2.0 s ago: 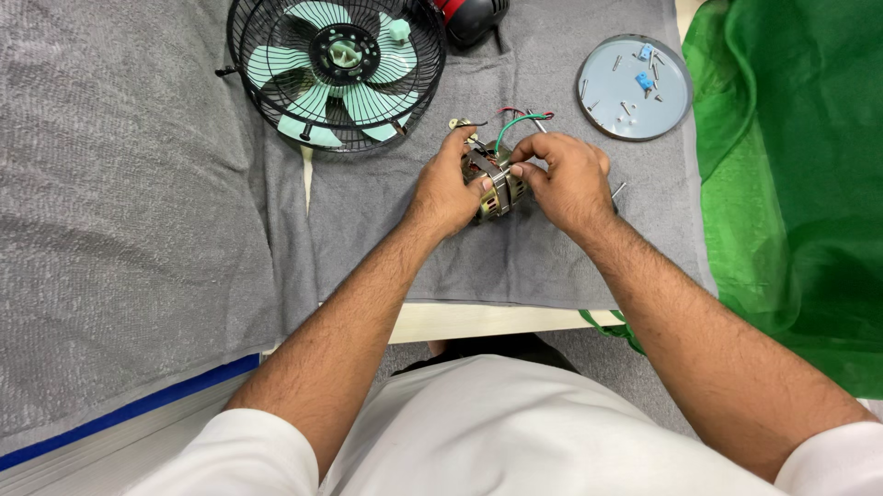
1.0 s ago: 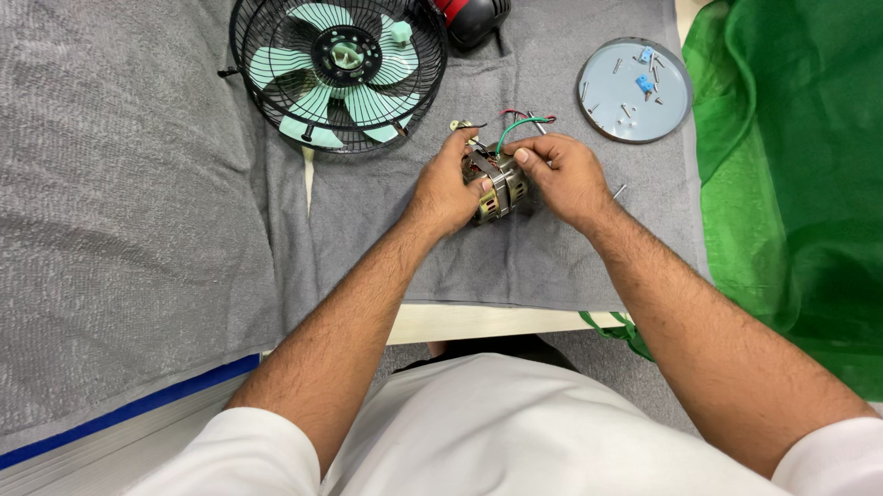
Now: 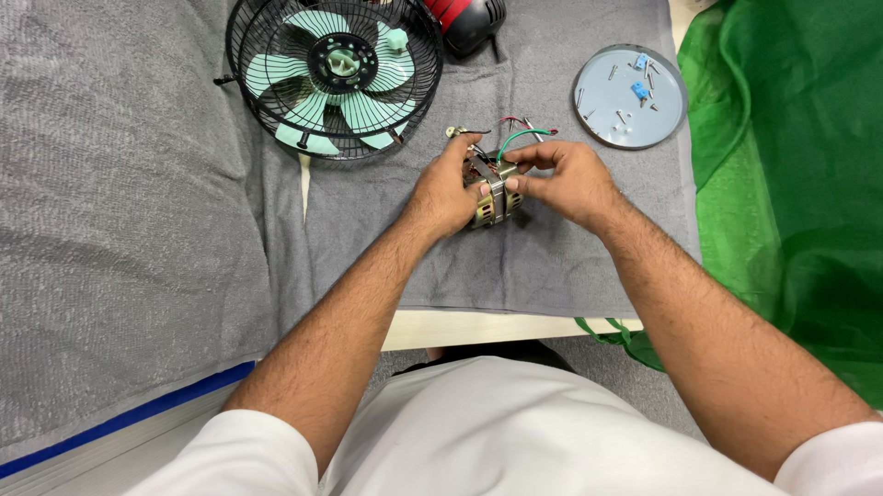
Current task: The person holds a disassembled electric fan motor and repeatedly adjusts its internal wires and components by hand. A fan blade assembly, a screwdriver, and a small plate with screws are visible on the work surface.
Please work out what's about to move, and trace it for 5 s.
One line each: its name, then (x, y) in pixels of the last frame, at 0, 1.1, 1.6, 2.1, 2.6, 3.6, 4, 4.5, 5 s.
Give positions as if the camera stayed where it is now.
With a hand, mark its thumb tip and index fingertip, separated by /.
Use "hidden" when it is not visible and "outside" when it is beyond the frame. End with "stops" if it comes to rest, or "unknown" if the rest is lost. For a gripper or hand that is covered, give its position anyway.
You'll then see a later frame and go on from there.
metal fan motor with wires: (494, 193) (497, 199) (495, 209) stops
left hand: (487, 185)/(476, 136) (489, 202)/(478, 150) (485, 212)/(480, 159) stops
right hand: (509, 182)/(509, 161) (512, 178)/(523, 173) (509, 214)/(521, 191) (512, 204)/(520, 197) (511, 190)/(523, 197) (507, 211)/(518, 194) (508, 206)/(517, 196) (509, 197)/(517, 197) (510, 212)/(518, 196)

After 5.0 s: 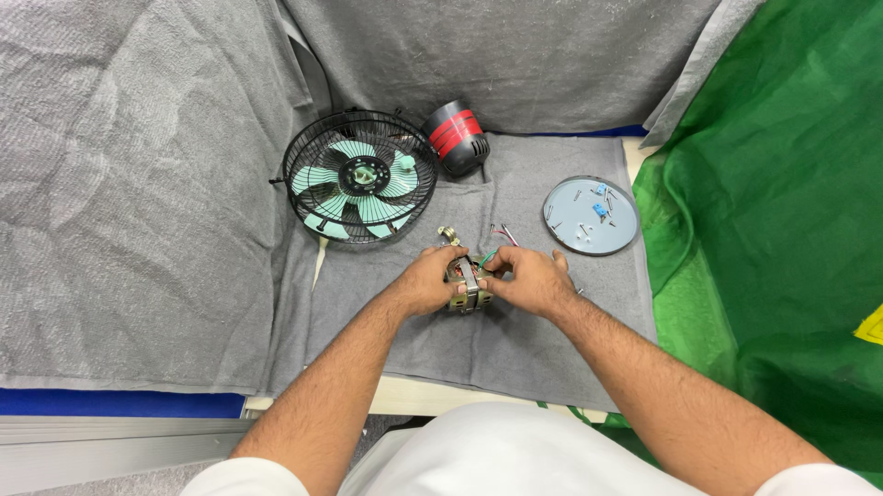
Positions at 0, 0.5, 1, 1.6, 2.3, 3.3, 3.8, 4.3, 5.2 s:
left hand: (465, 288)/(463, 249) (463, 289)/(463, 250) (468, 297)/(466, 247) (471, 292)/(445, 251) (488, 305)/(515, 269) (457, 251)/(457, 246) (461, 250)/(458, 247) (438, 260)/(439, 254) (450, 257)/(451, 258)
right hand: (484, 286)/(493, 275) (484, 288)/(491, 276) (486, 290)/(494, 277) (494, 284)/(501, 268) (502, 284)/(512, 244) (527, 306)/(525, 300) (528, 305)/(527, 299) (525, 302)/(522, 294) (523, 301)/(520, 295)

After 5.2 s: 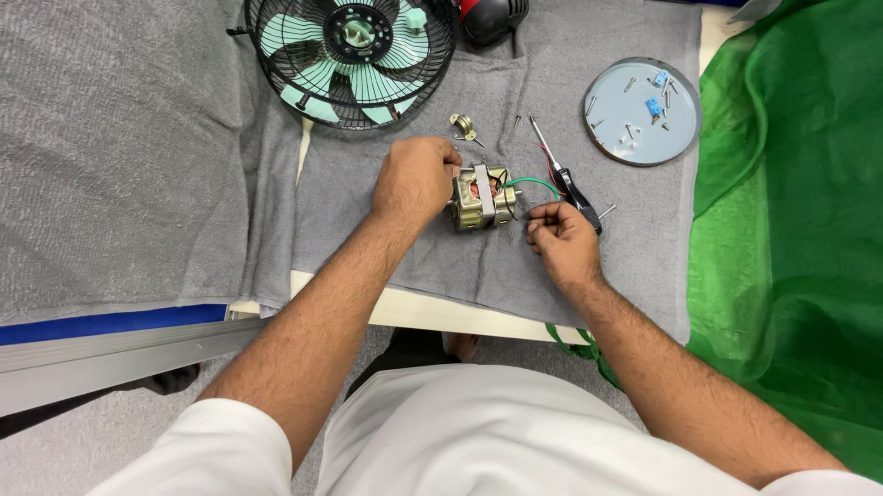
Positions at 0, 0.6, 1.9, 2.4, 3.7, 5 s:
left hand: (456, 171)/(457, 171) (467, 187)/(471, 161) (440, 151)/(440, 150) (476, 145)/(473, 148) (477, 195)/(462, 178) (500, 214)/(463, 186)
right hand: (534, 226)/(532, 217) (533, 227)/(531, 218) (541, 229)/(539, 220) (519, 161)/(521, 150) (496, 175)/(504, 179) (490, 174)/(488, 180)

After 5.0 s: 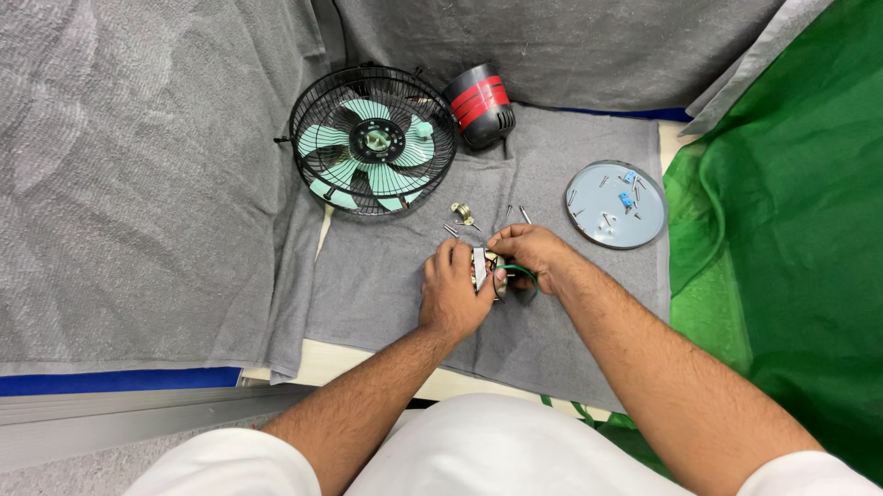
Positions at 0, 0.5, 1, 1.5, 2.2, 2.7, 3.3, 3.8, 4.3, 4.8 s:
left hand: (500, 275)/(468, 251) (498, 277)/(468, 249) (497, 277)/(466, 248) (499, 277)/(467, 250) (498, 276)/(466, 251) (495, 277)/(465, 250) (500, 283)/(462, 244) (482, 296)/(467, 243) (470, 269)/(470, 259) (483, 272)/(484, 238)
right hand: (491, 242)/(489, 247) (486, 237)/(490, 247) (493, 242)/(493, 250) (489, 247)/(493, 251) (487, 247)/(493, 248) (489, 243)/(496, 247) (489, 249)/(496, 258) (491, 246)/(494, 251) (493, 260)/(495, 260) (498, 265)/(500, 263)

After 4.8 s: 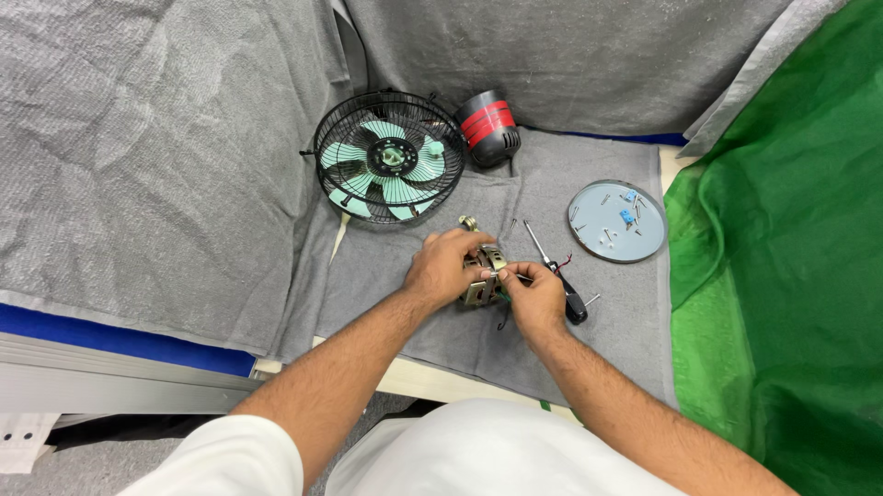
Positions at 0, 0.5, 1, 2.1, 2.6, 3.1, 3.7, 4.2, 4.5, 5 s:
left hand: (488, 277)/(489, 246) (485, 279)/(493, 259) stops

